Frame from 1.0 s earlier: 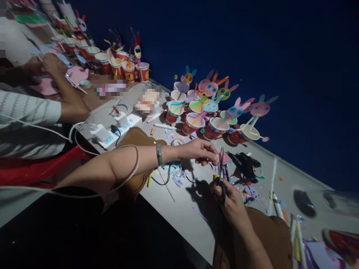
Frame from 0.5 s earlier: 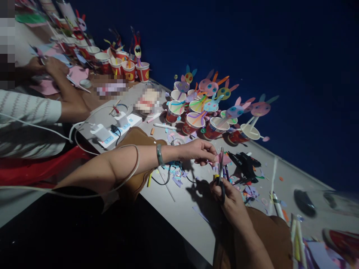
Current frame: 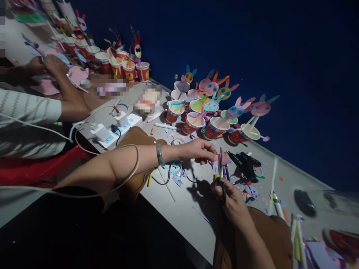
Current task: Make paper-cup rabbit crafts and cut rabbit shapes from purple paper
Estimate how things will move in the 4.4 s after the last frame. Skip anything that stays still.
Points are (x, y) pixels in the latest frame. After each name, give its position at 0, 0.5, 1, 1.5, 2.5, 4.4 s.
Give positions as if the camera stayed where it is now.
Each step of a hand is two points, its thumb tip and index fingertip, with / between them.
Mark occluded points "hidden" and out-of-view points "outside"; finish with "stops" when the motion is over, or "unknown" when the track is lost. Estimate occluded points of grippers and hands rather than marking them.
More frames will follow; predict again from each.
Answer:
small pink paper piece: (220, 158) (221, 158) (222, 158) (220, 157) (217, 159) (220, 182)
left hand: (220, 159)/(214, 158) (221, 154)/(214, 156) (222, 159)/(214, 159) (222, 157)/(213, 158) (219, 158)/(213, 157) (217, 180)/(215, 178)

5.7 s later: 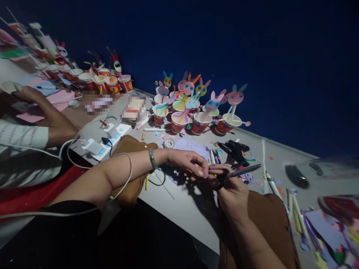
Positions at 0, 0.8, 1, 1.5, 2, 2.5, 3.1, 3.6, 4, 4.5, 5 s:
black-handled scissors: (231, 175) (233, 186) (217, 185) (224, 164) (217, 169) (220, 167) (213, 167) stops
small pink paper piece: (206, 174) (203, 159) (203, 159) (204, 168) (208, 168) (207, 162) (206, 150) stops
left hand: (205, 177)/(205, 177) (208, 158)/(202, 158) (207, 159)/(200, 156) (208, 171)/(202, 166) (207, 172)/(207, 169) (209, 164)/(205, 162) (207, 151)/(201, 149) (206, 154)/(202, 152) (206, 155)/(202, 152) (207, 156)/(203, 152) (206, 155)/(203, 155)
right hand: (210, 175)/(208, 172) (207, 184)/(210, 188) (205, 185)/(210, 188) (207, 171)/(210, 174) (204, 172)/(210, 177) (207, 171)/(212, 176) (203, 176)/(209, 178) (200, 175)/(206, 181) (199, 174)/(206, 181) (200, 174)/(207, 183) (203, 174)/(209, 183)

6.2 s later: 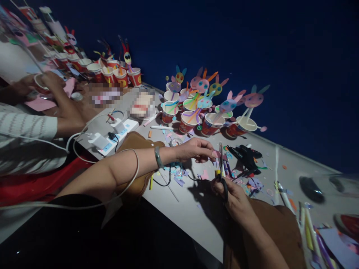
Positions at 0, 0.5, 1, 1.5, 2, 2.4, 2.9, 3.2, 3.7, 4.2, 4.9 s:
black-handled scissors: (222, 173) (232, 171) (229, 171) (233, 171) (224, 174) (220, 174) stops
small pink paper piece: (218, 155) (217, 155) (214, 175) (217, 175) (217, 159) (219, 160) (219, 160) (218, 158) stops
left hand: (219, 156)/(213, 156) (220, 156)/(213, 157) (218, 179)/(210, 178) (222, 179)/(214, 178) (222, 160)/(215, 161) (223, 159)/(215, 161) (223, 159)/(213, 160) (221, 159)/(213, 160) (221, 159)/(212, 159) stops
right hand: (214, 181)/(217, 192) (222, 177)/(220, 189) (215, 177)/(219, 182) (219, 175)/(220, 181) (211, 181)/(213, 183) (210, 182)/(210, 185) (209, 181)/(210, 186) (209, 182)/(211, 187) (209, 180)/(211, 187) stops

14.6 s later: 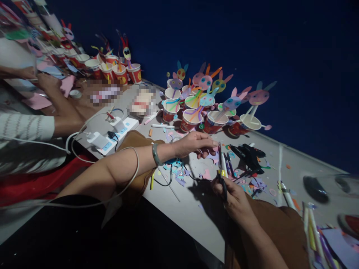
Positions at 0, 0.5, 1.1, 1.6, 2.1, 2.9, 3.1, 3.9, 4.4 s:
black-handled scissors: (222, 173) (221, 173) (221, 172) (223, 172) (235, 173) (206, 216) (201, 219) (195, 220) (194, 221)
left hand: (220, 144)/(214, 150) (220, 152)/(215, 153) (220, 150)/(214, 151) (220, 147)/(212, 148) (217, 145)/(213, 150) (174, 183)/(177, 173) (172, 182)/(176, 175) (165, 165)/(170, 164) (154, 166)/(159, 167)
right hand: (213, 181)/(220, 193) (212, 181)/(217, 192) (213, 181)/(220, 193) (214, 181)/(219, 192) (224, 182)/(225, 192) (209, 222)/(219, 221) (205, 227)/(216, 223) (202, 233)/(213, 231) (202, 232)/(211, 231)

